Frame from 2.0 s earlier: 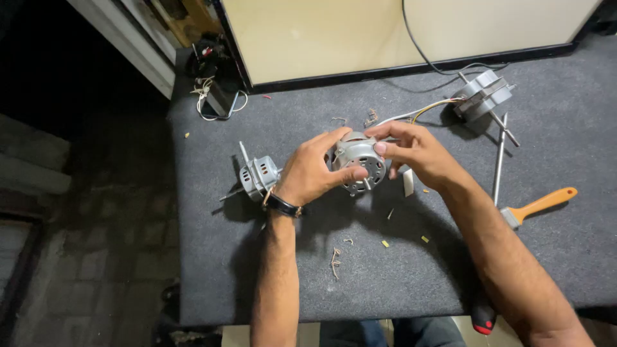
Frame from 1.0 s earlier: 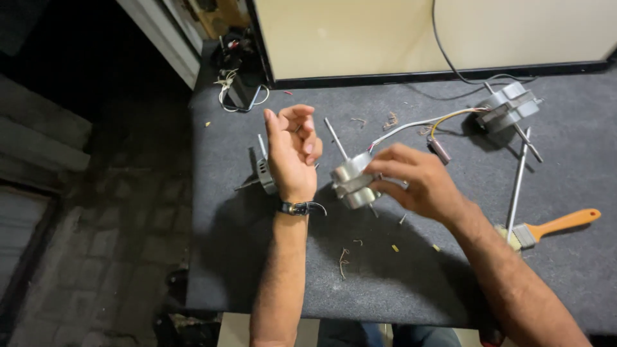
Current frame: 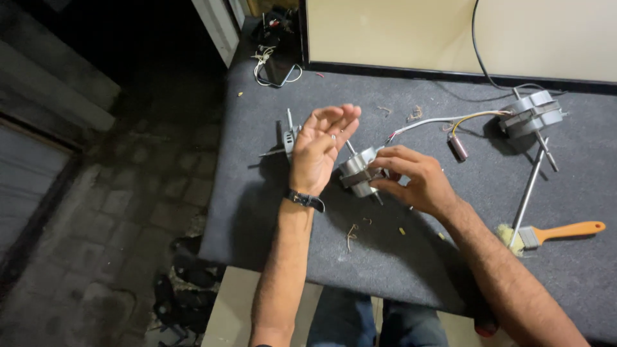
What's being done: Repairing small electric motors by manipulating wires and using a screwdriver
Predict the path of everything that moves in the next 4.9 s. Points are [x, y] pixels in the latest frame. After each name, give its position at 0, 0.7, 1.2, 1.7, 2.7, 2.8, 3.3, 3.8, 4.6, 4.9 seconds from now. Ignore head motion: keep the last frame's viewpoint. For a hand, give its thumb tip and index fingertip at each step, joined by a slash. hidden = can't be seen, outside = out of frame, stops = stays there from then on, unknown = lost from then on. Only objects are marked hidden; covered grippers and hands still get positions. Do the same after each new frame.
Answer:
silver electric motor with white cable: [361, 173] [365, 177] [368, 177] [369, 177] [368, 177] [368, 177] [368, 177] [370, 176] [375, 177] [375, 178]
left hand: [339, 144]/[341, 113] [334, 152]/[332, 125] [340, 152]/[336, 127] [338, 148]/[334, 132] [319, 200]/[317, 185] [319, 197]/[316, 182] [320, 169]/[327, 167] [348, 161]/[355, 152] [366, 167]/[371, 159] [366, 170]/[373, 163]

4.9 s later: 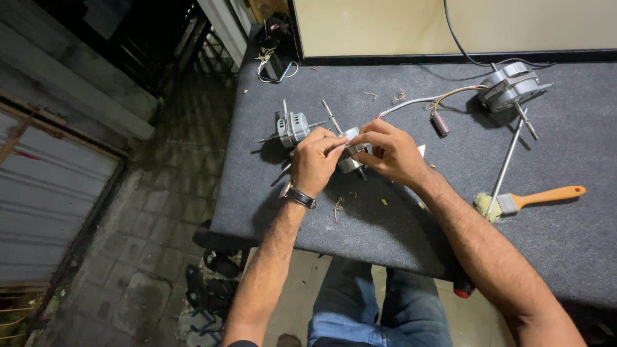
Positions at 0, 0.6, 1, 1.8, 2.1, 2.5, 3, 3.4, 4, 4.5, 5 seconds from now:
long screwdriver with red and black handle: [491, 204] [491, 204] [491, 204] [491, 204] [491, 204] [491, 204] [490, 217] [486, 248] [413, 257] [407, 250] [405, 251]
right hand: [356, 156]/[349, 143] [356, 156]/[352, 144] [353, 156]/[351, 142] [356, 158]/[357, 143] [356, 158]/[357, 141] [407, 173]/[421, 170] [479, 267]/[493, 247] [489, 343]/[512, 313] [446, 324]/[450, 302] [435, 312]/[439, 300] [433, 314]/[438, 302]

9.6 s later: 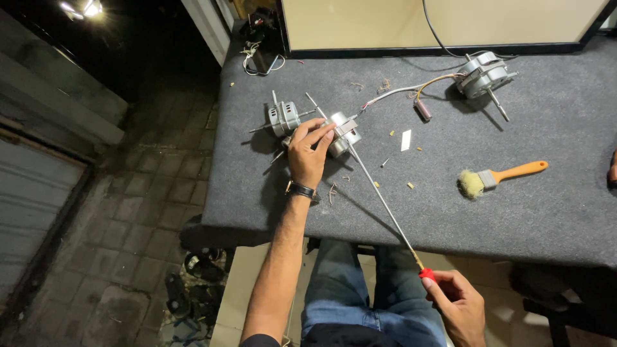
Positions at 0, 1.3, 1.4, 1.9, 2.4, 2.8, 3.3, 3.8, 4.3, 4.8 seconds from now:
long screwdriver with red and black handle: [399, 229] [399, 228] [399, 228] [401, 229] [401, 231] [401, 233] [397, 236] [401, 234] [405, 230] [419, 222]
right hand: [426, 281]/[426, 277] [426, 278]/[428, 276] [426, 278]/[428, 276] [428, 278]/[428, 273] [424, 283]/[423, 282] [418, 284]/[423, 278] [417, 277]/[409, 281] [419, 259]/[415, 270] [407, 246]/[408, 253] [412, 223]/[418, 223]

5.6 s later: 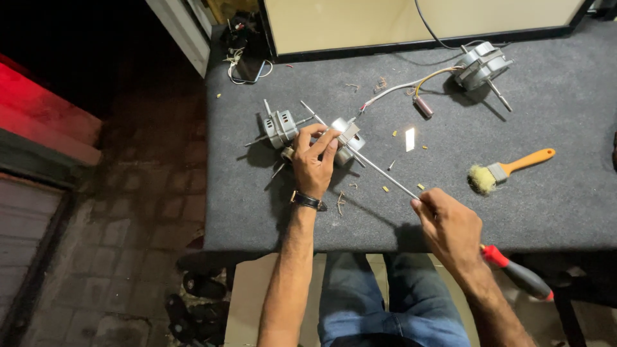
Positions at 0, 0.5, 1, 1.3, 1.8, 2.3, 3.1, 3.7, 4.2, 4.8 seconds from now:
silver electric motor with white cable: [345, 140] [348, 139] [353, 141] [366, 141] [395, 137] [402, 132] [374, 131] stops
long screwdriver with red and black handle: [444, 218] [430, 222] [484, 210] [471, 201] [464, 213] stops
small metal screw: [391, 165] [391, 165] [391, 165] [391, 165] hidden hidden hidden [406, 159] hidden hidden
left hand: [335, 139]/[338, 131] [337, 139]/[343, 131] [364, 160]/[356, 132] [377, 164]/[378, 126] [407, 166]/[396, 107] [397, 162]/[384, 106] [325, 146]/[316, 133] [309, 171]/[304, 171] [302, 169]/[301, 170] [303, 169]/[302, 170]
right hand: [414, 203]/[421, 203] [407, 206]/[404, 219] [454, 190]/[454, 178] [435, 175]/[441, 153] [400, 167]/[405, 161] [405, 167]/[413, 163] [394, 170]/[399, 164] [410, 163]/[407, 162] outside outside

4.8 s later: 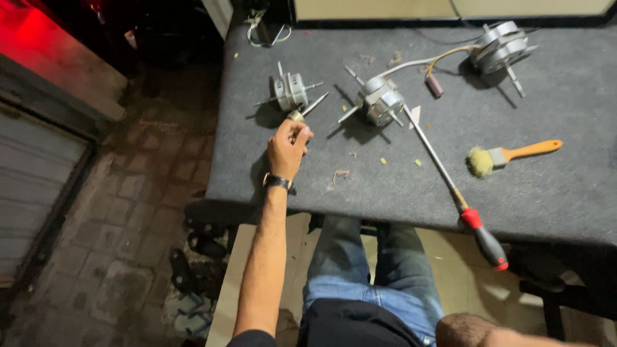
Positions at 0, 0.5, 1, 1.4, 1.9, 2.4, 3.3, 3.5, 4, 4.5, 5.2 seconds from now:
small metal screw: hidden [397, 101] [375, 108] [373, 108] [371, 107] hidden hidden hidden hidden hidden hidden
left hand: [306, 129]/[305, 130] [307, 131]/[306, 130] [309, 131]/[306, 130] [308, 132]/[307, 131] [309, 132]/[307, 131] [308, 132]/[307, 131] [309, 132]/[307, 131] [309, 130]/[306, 131] [349, 90]/[348, 85] [358, 88]/[358, 86] [368, 92]/[369, 91]
right hand: [478, 287]/[506, 326] [403, 103]/[404, 100] [378, 113]/[379, 111] [377, 111]/[378, 112] [377, 109]/[377, 110] [371, 104]/[377, 104] [376, 108]/[377, 101] [379, 111]/[377, 104] [379, 108]/[377, 99] [378, 104]/[377, 98] [378, 103]/[379, 96]

